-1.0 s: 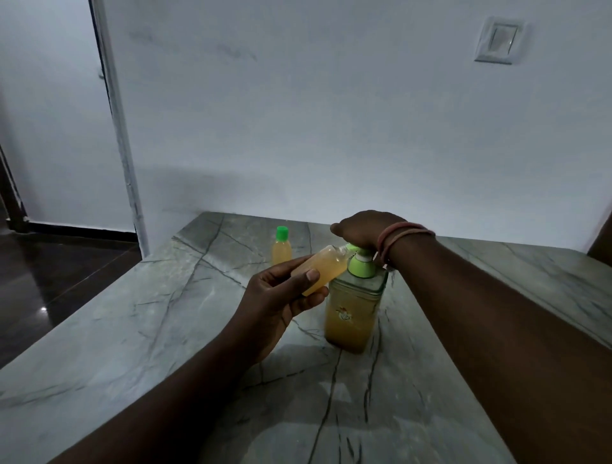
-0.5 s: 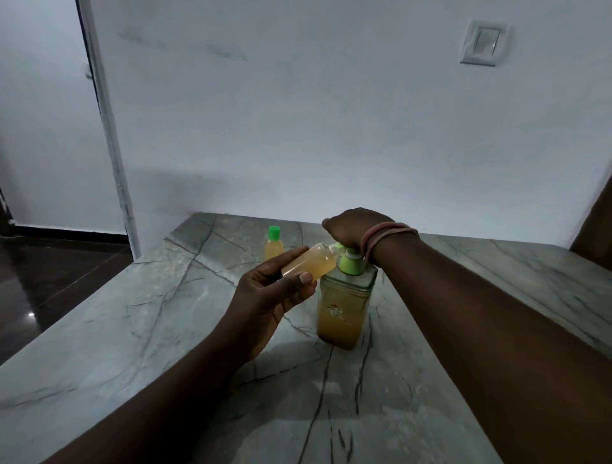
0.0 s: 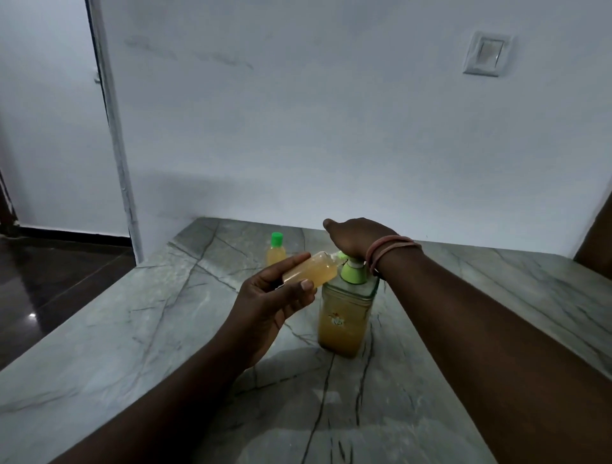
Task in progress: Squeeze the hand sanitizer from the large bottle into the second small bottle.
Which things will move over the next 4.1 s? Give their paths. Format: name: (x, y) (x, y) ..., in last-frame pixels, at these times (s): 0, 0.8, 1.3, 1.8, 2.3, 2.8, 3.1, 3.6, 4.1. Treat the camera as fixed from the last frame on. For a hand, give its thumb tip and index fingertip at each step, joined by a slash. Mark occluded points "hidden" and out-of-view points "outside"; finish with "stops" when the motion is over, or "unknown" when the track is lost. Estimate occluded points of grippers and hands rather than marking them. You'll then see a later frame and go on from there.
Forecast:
small clear bottle of amber sanitizer: (311, 273) (311, 272) (310, 273) (311, 272) (312, 273) (311, 273) (313, 271) (312, 273) (290, 261)
left hand: (307, 287)/(309, 256) (308, 285)/(310, 256) (307, 285)/(310, 258) (306, 285)/(310, 257) (306, 284)/(309, 257) (309, 284)/(311, 258) (309, 286)/(311, 259) (306, 284)/(311, 259) (282, 269)/(293, 255)
right hand: (329, 217)/(342, 229) (329, 219)/(343, 228) (328, 219)/(343, 228) (328, 217)/(342, 225) (332, 216)/(346, 228) (330, 215)/(344, 233) (324, 211)/(345, 233) (331, 208)/(343, 238) (343, 176)/(335, 206)

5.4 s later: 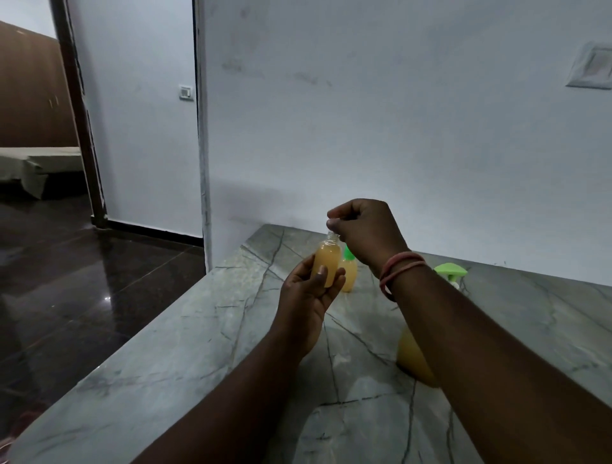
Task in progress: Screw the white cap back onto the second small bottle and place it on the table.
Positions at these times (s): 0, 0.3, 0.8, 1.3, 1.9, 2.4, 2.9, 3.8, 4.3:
small clear bottle of amber sanitizer: (326, 262) (326, 261) (333, 264) (332, 262) (341, 268) (366, 273) (371, 283) (372, 279) (372, 276)
small white bottle cap: (333, 233) (335, 232) (341, 240) (343, 236) (350, 239) hidden hidden hidden (376, 258)
left hand: (325, 267)/(320, 254) (324, 266)/(321, 253) (331, 271)/(327, 253) (332, 268)/(329, 252) (339, 273)/(337, 259) (356, 285)/(344, 261) (342, 295)/(342, 271) (353, 300)/(371, 289) (423, 318)/(397, 290)
right hand: (331, 219)/(329, 214) (335, 230)/(328, 218) (325, 221)/(370, 247) (332, 221)/(360, 239) (353, 239)/(357, 244) (365, 240)/(366, 245) (366, 253)/(367, 254) (370, 271)/(364, 265) (489, 318)/(504, 317)

